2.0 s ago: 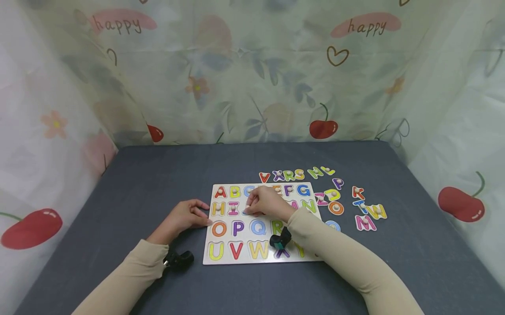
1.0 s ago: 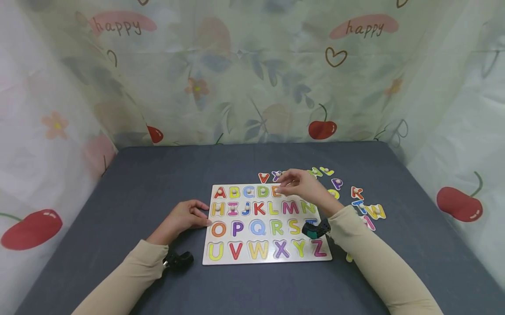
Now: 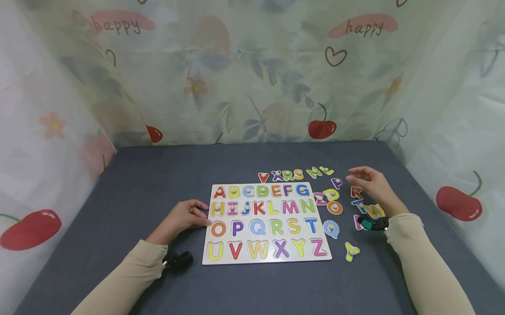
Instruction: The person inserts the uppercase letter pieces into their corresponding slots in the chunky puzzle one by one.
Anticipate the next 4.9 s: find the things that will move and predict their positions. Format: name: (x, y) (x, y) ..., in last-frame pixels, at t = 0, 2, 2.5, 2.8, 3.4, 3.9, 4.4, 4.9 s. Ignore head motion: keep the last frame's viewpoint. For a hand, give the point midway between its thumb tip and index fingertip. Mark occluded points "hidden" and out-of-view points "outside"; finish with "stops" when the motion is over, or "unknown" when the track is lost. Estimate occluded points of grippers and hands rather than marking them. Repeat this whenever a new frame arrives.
red letter K piece: (356, 192) (336, 176) (297, 176) (274, 188) (258, 205) stops
right hand: (344, 174) (332, 174) (296, 175) (273, 185) (256, 202) stops

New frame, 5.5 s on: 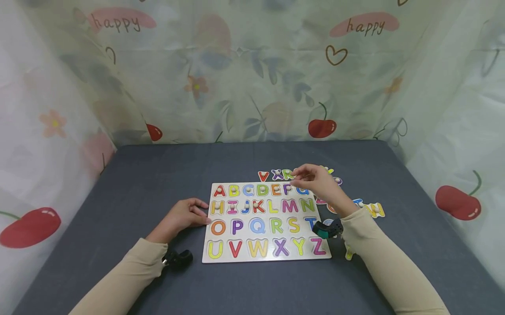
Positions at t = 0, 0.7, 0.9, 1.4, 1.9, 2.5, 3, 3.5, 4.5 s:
yellow-green letter L piece: (329, 171) (329, 171) (329, 171) (329, 171) (325, 168) (320, 161) (294, 168) (273, 196) (270, 206)
right hand: (290, 178) (336, 161) (334, 157) (327, 159) (321, 167) (318, 160) (292, 170) (271, 194) (269, 205)

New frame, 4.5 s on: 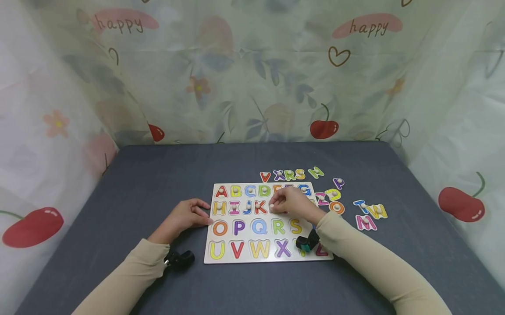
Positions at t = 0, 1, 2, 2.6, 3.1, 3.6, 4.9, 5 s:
pink letter M piece: (366, 222) (366, 222) (366, 222) (366, 222) (364, 224) (357, 209) (290, 206) (290, 207)
right hand: (270, 206) (281, 198) (359, 198) (358, 218) (360, 220) (353, 205) (289, 204) (289, 205)

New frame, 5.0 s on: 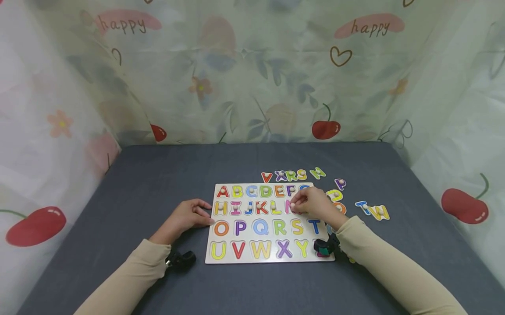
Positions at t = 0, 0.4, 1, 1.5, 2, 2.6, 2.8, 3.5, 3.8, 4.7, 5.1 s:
green letter N piece: (318, 173) (318, 173) (318, 173) (318, 173) (318, 173) (318, 173) (317, 172) (315, 169) (315, 170) (309, 205) (309, 206)
right hand: (290, 205) (290, 205) (292, 202) (319, 176) (320, 157) (315, 167) (315, 170) (314, 168) (315, 170) (309, 202) (308, 204)

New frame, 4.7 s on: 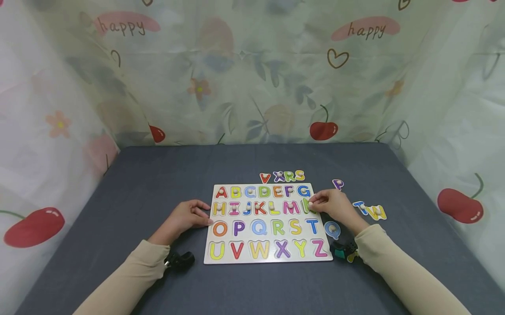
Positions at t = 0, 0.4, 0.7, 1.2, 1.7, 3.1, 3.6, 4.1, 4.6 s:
orange letter O piece: hidden hidden hidden hidden hidden (336, 208) (336, 205) (321, 190) (269, 193)
right hand: (307, 203) (306, 204) (305, 205) (306, 205) (313, 200) (330, 207) (331, 202) (317, 188) (268, 192)

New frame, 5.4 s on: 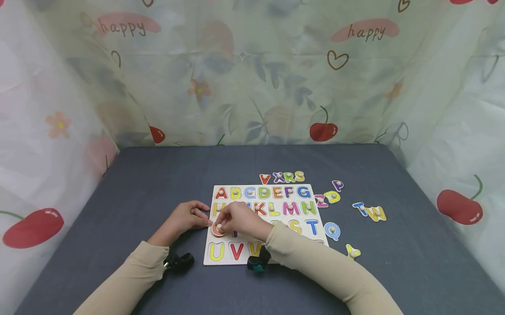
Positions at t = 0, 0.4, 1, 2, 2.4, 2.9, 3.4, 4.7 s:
purple letter P piece: (338, 186) (338, 186) (338, 186) (338, 186) (338, 186) (338, 186) (337, 185) (243, 210)
right hand: (219, 226) (219, 227) (219, 227) (296, 183) (331, 170) (334, 179) (333, 182) (245, 208)

